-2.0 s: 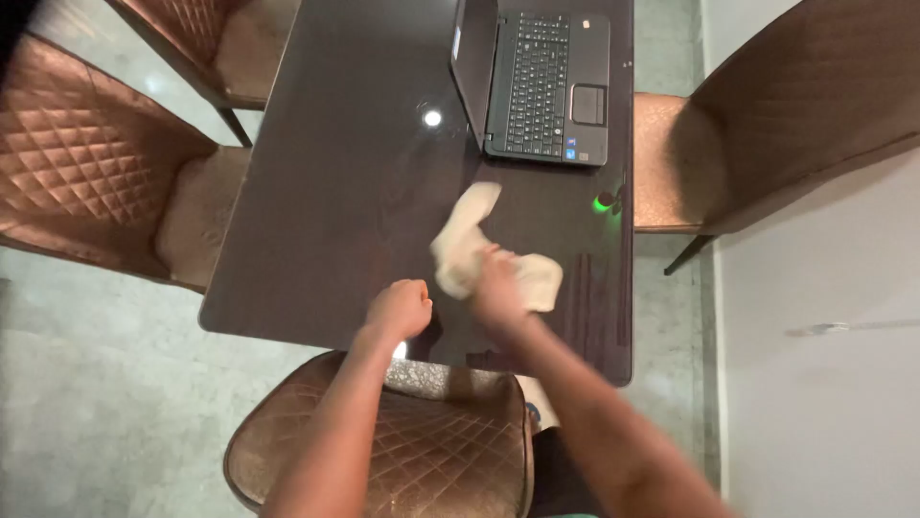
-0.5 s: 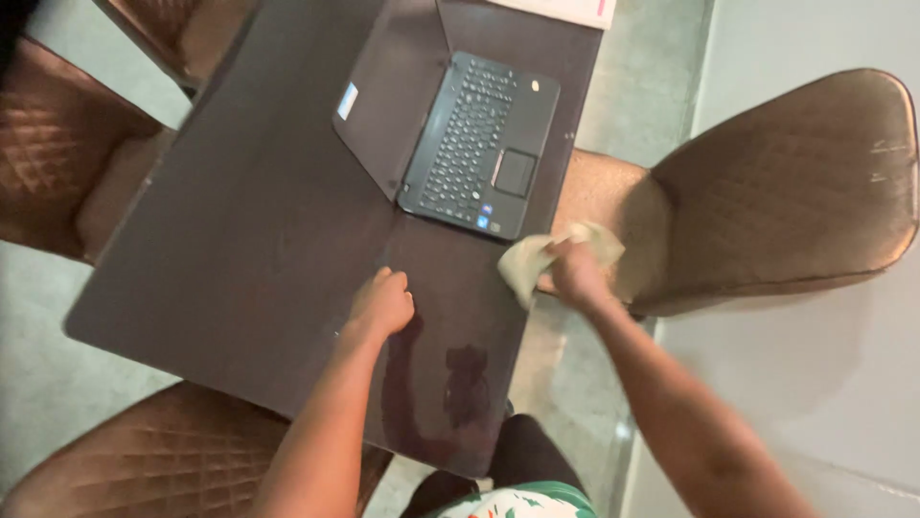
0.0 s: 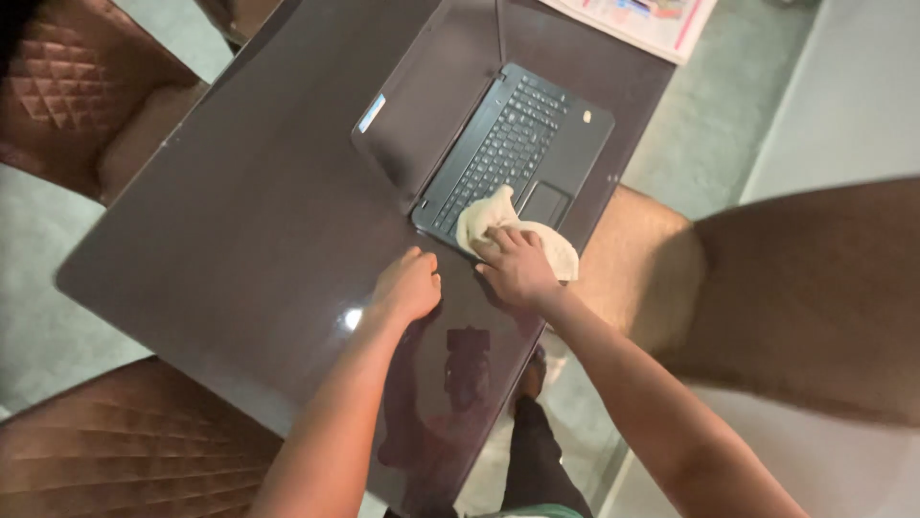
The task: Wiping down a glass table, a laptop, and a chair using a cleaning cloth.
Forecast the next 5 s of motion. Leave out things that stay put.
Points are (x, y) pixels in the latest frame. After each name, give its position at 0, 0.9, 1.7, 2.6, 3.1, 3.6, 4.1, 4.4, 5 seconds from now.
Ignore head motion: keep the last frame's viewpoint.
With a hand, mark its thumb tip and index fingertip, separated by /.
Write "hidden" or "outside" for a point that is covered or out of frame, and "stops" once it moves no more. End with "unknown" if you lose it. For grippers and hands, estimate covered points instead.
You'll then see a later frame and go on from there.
cream cleaning cloth: (509, 233) (542, 85) (484, 17) outside outside (437, 4) outside outside outside
left hand: (436, 277)/(430, 272) (366, 154)/(351, 148) (372, 84)/(392, 85) (427, 98)/(400, 60) (435, 106)/(397, 60) (436, 104)/(397, 58) (437, 98)/(403, 47) (440, 101)/(403, 48) (435, 95)/(398, 41)
right hand: (481, 261)/(477, 236) (559, 82)/(557, 64) (489, 24)/outside outside outside (452, 57)/(412, 27) (463, 20)/(426, 0) outside outside

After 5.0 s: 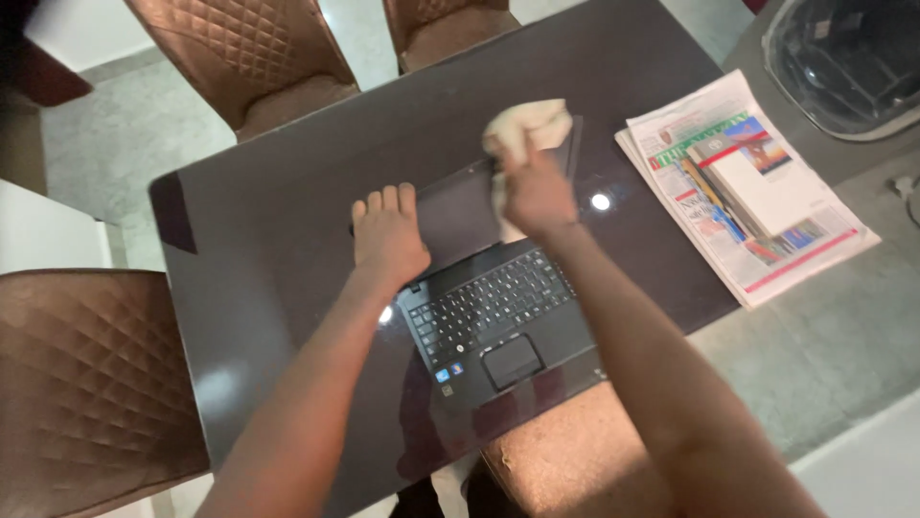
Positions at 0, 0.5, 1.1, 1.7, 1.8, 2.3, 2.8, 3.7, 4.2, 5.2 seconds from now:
cream cleaning cloth: (523, 141) (557, 219) (413, 222) (461, 276) (510, 253) (490, 267) (420, 346) (485, 316) (504, 338) (555, 312)
left hand: (417, 241)/(404, 186) (421, 244)/(410, 187) (394, 222)/(396, 204) (312, 245)/(344, 250) (311, 254)/(350, 255) (355, 288)/(369, 286) (371, 308)/(357, 304) (447, 362)/(422, 326) (440, 362)/(417, 326) (432, 357)/(424, 330)
right hand: (514, 185)/(496, 137) (579, 191)/(590, 159) (407, 256)/(414, 226) (454, 278)/(462, 254) (514, 228)/(520, 226) (487, 281)/(500, 255) (423, 353)/(431, 336) (480, 349)/(479, 312) (516, 361)/(509, 325) (549, 338)/(568, 307)

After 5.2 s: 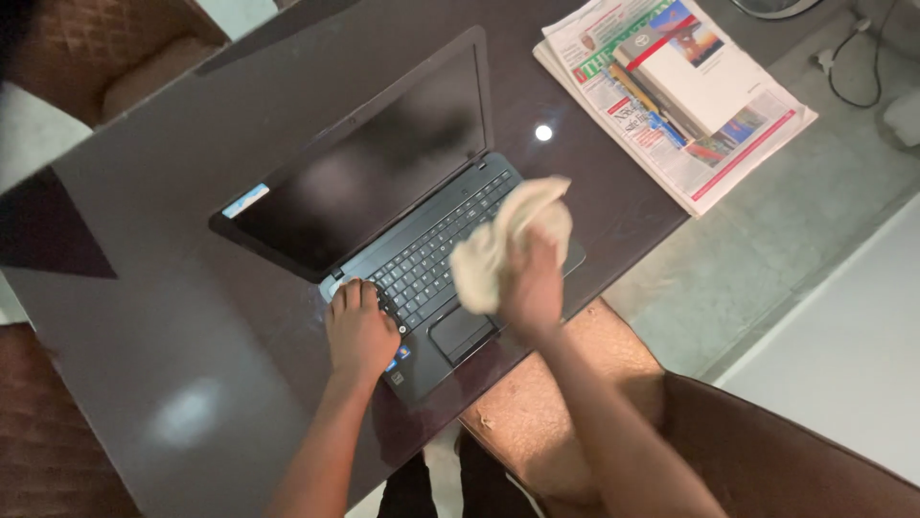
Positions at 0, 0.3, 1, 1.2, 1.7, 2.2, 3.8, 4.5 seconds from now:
cream cleaning cloth: (506, 242) (468, 331) (490, 370) (567, 300) (439, 420) hidden hidden hidden
left hand: (383, 312)/(370, 286) (450, 304)/(444, 271) (467, 332)/(459, 293) (454, 360)/(456, 319) (434, 383)/(445, 342) (480, 423)/(482, 414) (501, 444)/(494, 442) (633, 440)/(622, 431)
right hand: (504, 271)/(518, 234) (479, 361)/(467, 324) (501, 396)/(495, 371) (562, 334)/(565, 304) (449, 447)/(443, 425) outside unknown

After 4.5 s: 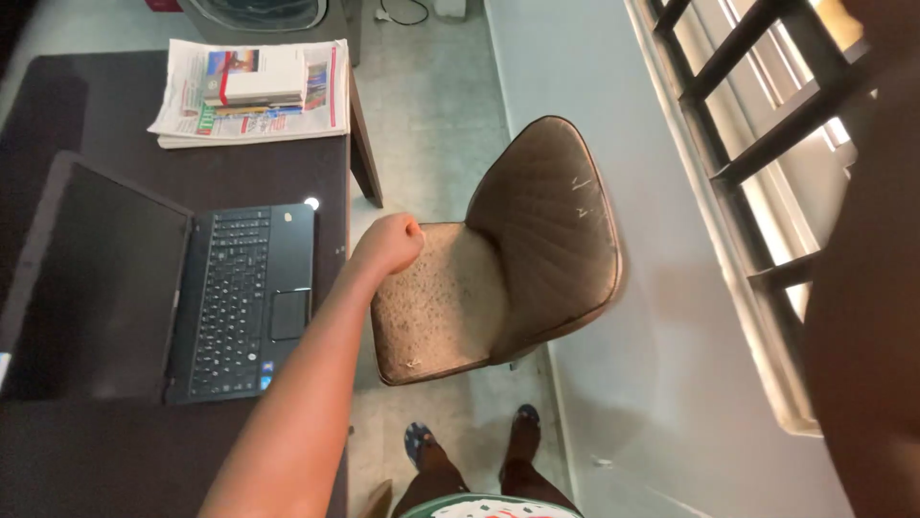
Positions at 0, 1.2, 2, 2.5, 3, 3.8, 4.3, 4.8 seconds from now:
cream cleaning cloth: hidden (585, 240) (422, 256) (426, 149) (426, 218) (423, 273) (425, 263) (437, 240)
brown quilted chair with scuffed backrest: (525, 252) (524, 245) (401, 231) (424, 247) (408, 248) (414, 228) (432, 213) (423, 200)
left hand: (418, 238)/(414, 242) (557, 346)/(543, 288) (400, 355)/(386, 307) (436, 326)/(405, 304) (404, 290)/(404, 295) (420, 299)/(415, 304) (417, 292)/(414, 291) (413, 283)/(408, 282)
right hand: (701, 124)/(696, 132) (576, 238)/(570, 217) (413, 254)/(417, 226) (440, 179)/(426, 159) (422, 212)/(412, 204) (444, 281)/(420, 256) (449, 267)/(430, 247) (448, 271)/(429, 256)

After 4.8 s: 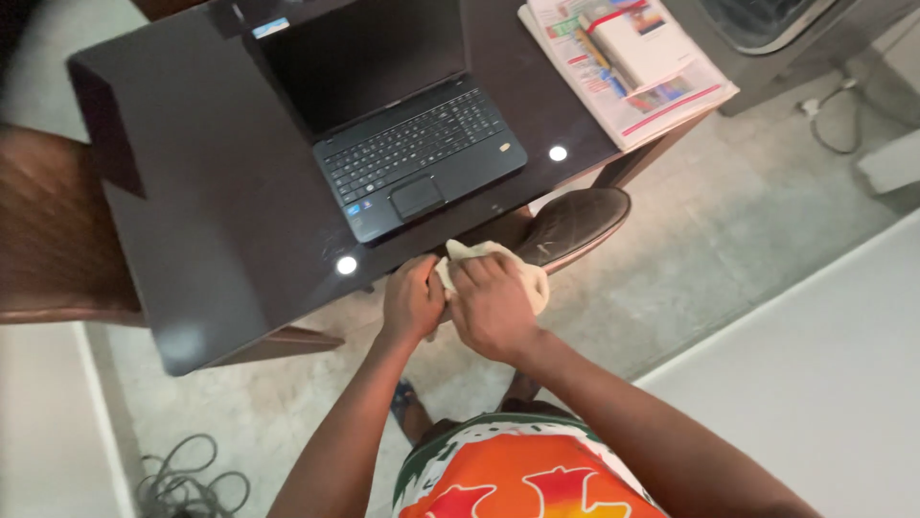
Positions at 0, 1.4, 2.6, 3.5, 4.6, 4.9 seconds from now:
cream cleaning cloth: (492, 270) (576, 217) (510, 242) (480, 265) (473, 260) (531, 232)
brown quilted chair with scuffed backrest: (532, 237) (517, 262) (479, 253) (507, 250) (527, 250) (487, 262)
left hand: (437, 271)/(438, 266) (451, 279)/(450, 278) (438, 276)/(434, 273) (423, 285)/(419, 282) stops
right hand: (467, 296)/(474, 272) (573, 235)/(577, 216) (507, 260)/(509, 237) (451, 274)/(469, 277) (463, 293)/(473, 273) (522, 260)/(531, 236)

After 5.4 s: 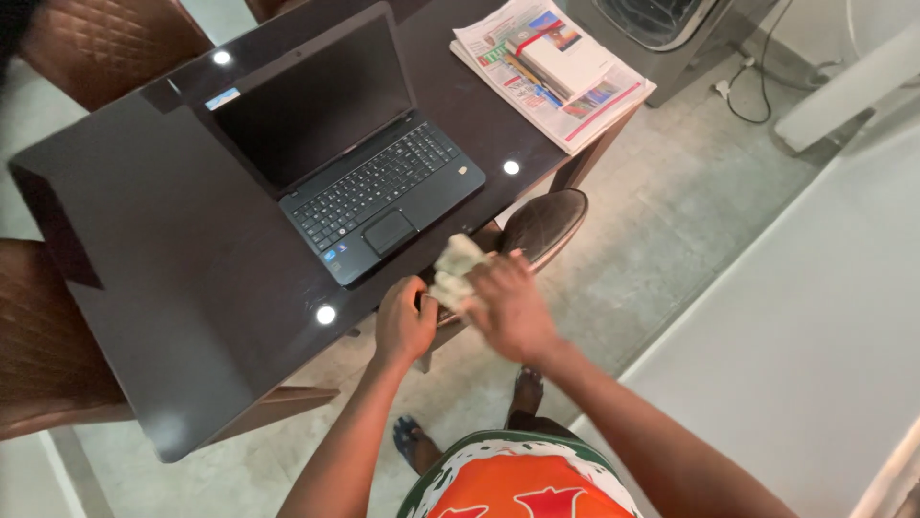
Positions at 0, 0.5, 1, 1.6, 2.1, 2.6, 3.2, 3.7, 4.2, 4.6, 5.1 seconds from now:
cream cleaning cloth: (457, 273) (441, 276) (536, 225) (502, 248) (535, 207) (532, 209) (472, 255) (459, 163) (421, 147) (346, 193) (415, 207)
brown quilted chair with scuffed backrest: (496, 252) (496, 254) (478, 274) (484, 276) (511, 255) (511, 251) (501, 250) (494, 265) stops
left hand: (429, 295)/(424, 296) (423, 296)/(422, 291) (428, 300)/(423, 301) (430, 300)/(426, 302) (447, 290)/(443, 290) (445, 286)/(444, 287) (428, 278)/(426, 282) (376, 248)/(367, 246) (354, 251)/(331, 245) (347, 242)/(336, 250) (367, 266)/(334, 272)
right hand: (468, 303)/(469, 273) (444, 319)/(440, 286) (515, 253)/(526, 256) (495, 267)/(503, 263) (538, 224)/(532, 232) (543, 226)/(539, 230) (494, 252)/(479, 251) (439, 183)/(442, 164) (415, 171)/(399, 155) (366, 204)/(333, 197) (436, 211)/(405, 222)

